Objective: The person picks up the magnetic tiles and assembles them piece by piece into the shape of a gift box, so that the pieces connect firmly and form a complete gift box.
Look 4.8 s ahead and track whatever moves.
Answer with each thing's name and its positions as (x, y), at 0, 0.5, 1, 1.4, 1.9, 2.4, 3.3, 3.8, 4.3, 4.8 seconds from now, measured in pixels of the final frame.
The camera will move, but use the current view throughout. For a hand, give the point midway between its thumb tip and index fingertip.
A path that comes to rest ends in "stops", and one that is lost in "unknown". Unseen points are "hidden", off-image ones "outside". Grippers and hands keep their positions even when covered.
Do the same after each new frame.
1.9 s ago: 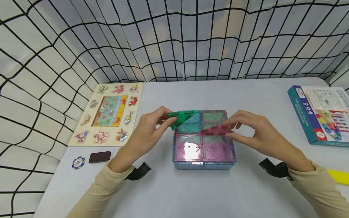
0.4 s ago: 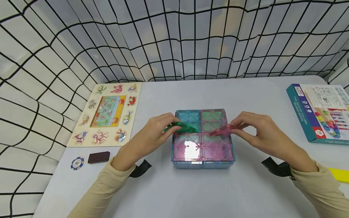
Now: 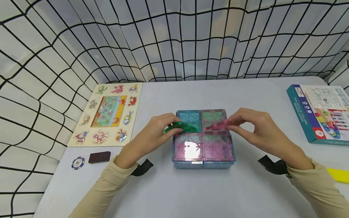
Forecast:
right hand: (221, 128) (216, 132) (217, 133) (217, 133) (218, 133) (219, 134) (220, 134) (214, 133) stops

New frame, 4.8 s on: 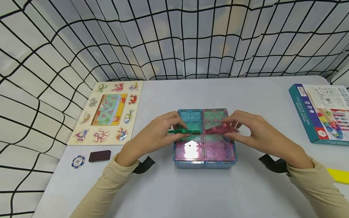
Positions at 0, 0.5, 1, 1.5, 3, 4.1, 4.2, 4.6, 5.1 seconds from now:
green triangular magnetic tile: (184, 131) (187, 126) (188, 127) (184, 117) (187, 127) (204, 121) (194, 114) (165, 110) (159, 131)
pink triangular magnetic tile: (220, 129) (220, 130) (220, 129) (220, 129) (220, 129) (215, 116) (213, 119) (219, 121) (221, 121)
left hand: (180, 134) (175, 131) (176, 132) (173, 121) (175, 130) (188, 124) (183, 120) (156, 116) (148, 133)
right hand: (217, 131) (219, 131) (220, 132) (221, 132) (221, 133) (209, 124) (211, 124) (221, 126) (223, 126)

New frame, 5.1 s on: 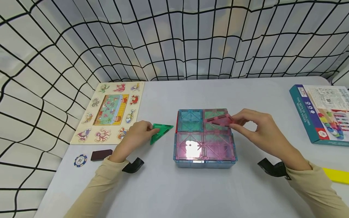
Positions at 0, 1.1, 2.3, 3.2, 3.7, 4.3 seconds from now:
pink triangular magnetic tile: (221, 121) (219, 129) stops
left hand: (149, 133) (173, 118) stops
right hand: (223, 126) (212, 109) (199, 115) (176, 124) (177, 126) (179, 119)

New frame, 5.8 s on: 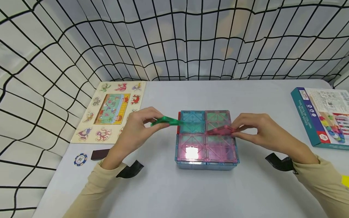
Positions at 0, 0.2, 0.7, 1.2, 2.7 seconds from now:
green triangular magnetic tile: (167, 121) (184, 129) (186, 129) stops
left hand: (163, 125) (177, 131) (180, 132) (181, 131) (168, 149)
right hand: (226, 135) (226, 135) (227, 135) (226, 135) (235, 147)

